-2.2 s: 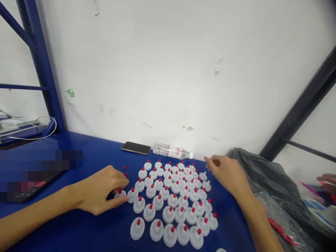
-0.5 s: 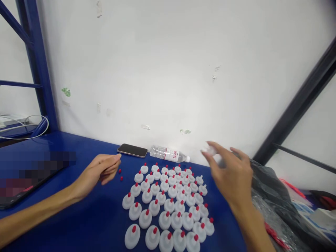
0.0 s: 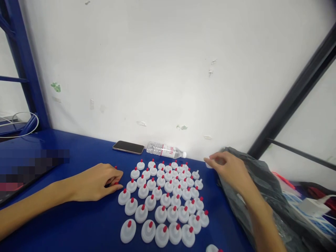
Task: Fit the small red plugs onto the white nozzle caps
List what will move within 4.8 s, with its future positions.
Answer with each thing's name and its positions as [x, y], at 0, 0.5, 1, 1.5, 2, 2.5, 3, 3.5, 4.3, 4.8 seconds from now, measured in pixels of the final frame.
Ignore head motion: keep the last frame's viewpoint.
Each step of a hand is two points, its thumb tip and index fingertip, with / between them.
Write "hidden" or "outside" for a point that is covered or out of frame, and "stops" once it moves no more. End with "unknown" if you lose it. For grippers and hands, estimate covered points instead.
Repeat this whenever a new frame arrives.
white nozzle cap: [210, 164] [206, 196] stops
white nozzle cap: [124, 197] [124, 197] [124, 197] [132, 174] [143, 191] [180, 162] [214, 156] [209, 187] [223, 209] [218, 207]
small red plug: [125, 190] [125, 190] [125, 190] [123, 170] [134, 187] hidden hidden hidden hidden hidden
left hand: [122, 185]/[109, 187] [123, 184]/[107, 187] [126, 187]/[120, 188] [128, 174]/[125, 175] [137, 188]/[138, 187] [126, 172]/[115, 185] [127, 180]/[134, 180] [125, 180]/[124, 181] [119, 181]/[115, 185] [118, 180]/[116, 183]
right hand: [207, 158]/[210, 162] [206, 196]/[207, 193] [204, 166]/[206, 172] [193, 155]/[194, 161] [137, 202]/[138, 179] [179, 166]/[175, 160] [210, 154]/[213, 154] [204, 182]/[209, 183] [212, 196]/[225, 205] [203, 191]/[216, 200]

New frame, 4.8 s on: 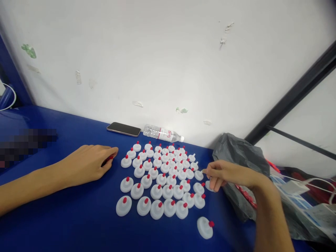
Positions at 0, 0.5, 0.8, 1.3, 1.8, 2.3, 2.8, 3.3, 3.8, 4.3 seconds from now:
white nozzle cap: [211, 185] [214, 187] [203, 185] [189, 175] [189, 175] [189, 175] [189, 175] [189, 175] hidden hidden
white nozzle cap: [205, 228] [205, 228] [205, 228] [186, 209] [161, 184] [122, 184] [188, 163] [224, 202] [204, 193] [203, 197]
small red plug: [211, 224] [211, 224] [211, 224] [192, 203] [168, 177] hidden hidden hidden hidden hidden
left hand: [112, 159]/[109, 162] [111, 160]/[109, 162] [112, 160]/[110, 163] [111, 160]/[109, 163] [107, 153]/[108, 160] [112, 182]/[112, 191] [107, 133]/[90, 146] [114, 157]/[115, 160] [110, 154]/[110, 158] [118, 154]/[123, 151]
right hand: [198, 171]/[209, 180] [203, 168]/[214, 177] [197, 163]/[201, 173] unknown

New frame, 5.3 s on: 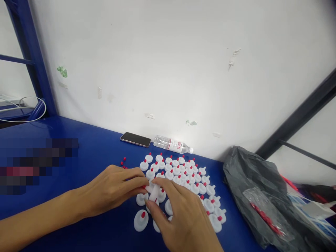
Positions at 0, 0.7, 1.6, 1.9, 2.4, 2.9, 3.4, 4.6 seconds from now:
white nozzle cap: [154, 191] [150, 189] [229, 183] [226, 196] [223, 207] stops
white nozzle cap: [144, 165] [144, 165] [144, 165] [144, 165] [144, 165] [142, 168] [146, 168] [237, 180]
left hand: [141, 189]/[147, 186] [149, 180]/[131, 198] [127, 158]/[129, 160] [127, 158]/[128, 161] [129, 159]/[132, 162] [137, 168]/[145, 166] [137, 168]/[144, 164] [136, 167]/[139, 171]
right hand: [151, 201]/[151, 182] [154, 197]/[148, 181] [229, 181]/[230, 180] [227, 192]/[225, 195] [228, 190]/[226, 193] [228, 186]/[225, 188] [186, 181]/[191, 164] [231, 178]/[232, 177]

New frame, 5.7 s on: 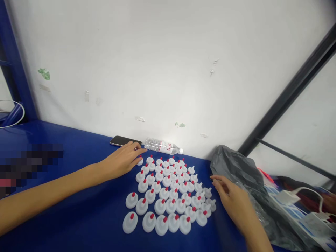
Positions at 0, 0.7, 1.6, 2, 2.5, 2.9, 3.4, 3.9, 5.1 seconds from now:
white nozzle cap: [140, 161] [154, 189] [207, 169] [209, 175] [212, 197] [213, 195] [205, 184] [195, 180] [195, 180]
white nozzle cap: [130, 223] [130, 223] [130, 223] [130, 223] [130, 223] [130, 223] [130, 223] [130, 223] [144, 204]
left hand: [140, 158]/[145, 154] [143, 187]/[152, 185] [127, 151]/[115, 167] [120, 161]/[122, 164] [120, 165]/[118, 170] [121, 166]/[120, 171] stops
right hand: [215, 181]/[209, 177] [151, 197]/[150, 176] [208, 172]/[215, 164] [215, 176]/[221, 175] [218, 193]/[223, 201] [220, 194]/[222, 200] [217, 190]/[214, 189] [219, 192]/[210, 180] [150, 205]/[135, 183]

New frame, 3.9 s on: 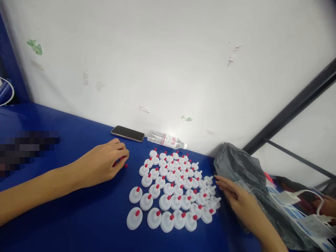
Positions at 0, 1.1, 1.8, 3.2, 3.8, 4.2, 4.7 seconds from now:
white nozzle cap: [134, 218] [150, 201] [150, 195] [136, 227] stops
white nozzle cap: [135, 195] [135, 195] [135, 195] [135, 195] [135, 194] [146, 197] [156, 178]
right hand: [224, 190]/[214, 177] [158, 204]/[143, 180] [142, 208]/[147, 178] [138, 227]/[136, 221] [152, 195]/[148, 202] [139, 206]/[142, 178] [165, 183]/[158, 171]

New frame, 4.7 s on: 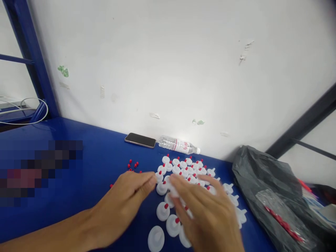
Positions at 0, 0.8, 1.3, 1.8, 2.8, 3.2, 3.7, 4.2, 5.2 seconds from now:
white nozzle cap: [173, 186] [148, 212] [148, 215] stops
white nozzle cap: [163, 211] [162, 207] [161, 205] [162, 198] [165, 194] [192, 185] [169, 205] [163, 210] hidden
small red plug: [166, 206] [166, 203] [166, 202] [163, 193] hidden hidden hidden hidden hidden
left hand: [152, 175]/[139, 195] [120, 164]/[120, 170] [131, 154]/[124, 164] [155, 212]/[160, 191] [154, 175]/[140, 195] [134, 150]/[130, 156] [124, 161]/[125, 166] [129, 161]/[124, 166] [154, 205]/[153, 206]
right hand: [182, 191]/[174, 178] [157, 206]/[149, 211] [171, 199]/[164, 203] [166, 198]/[161, 192] [175, 195]/[169, 185] [194, 186]/[186, 185] [170, 203]/[164, 205] [168, 205]/[160, 200] [164, 205]/[160, 191]

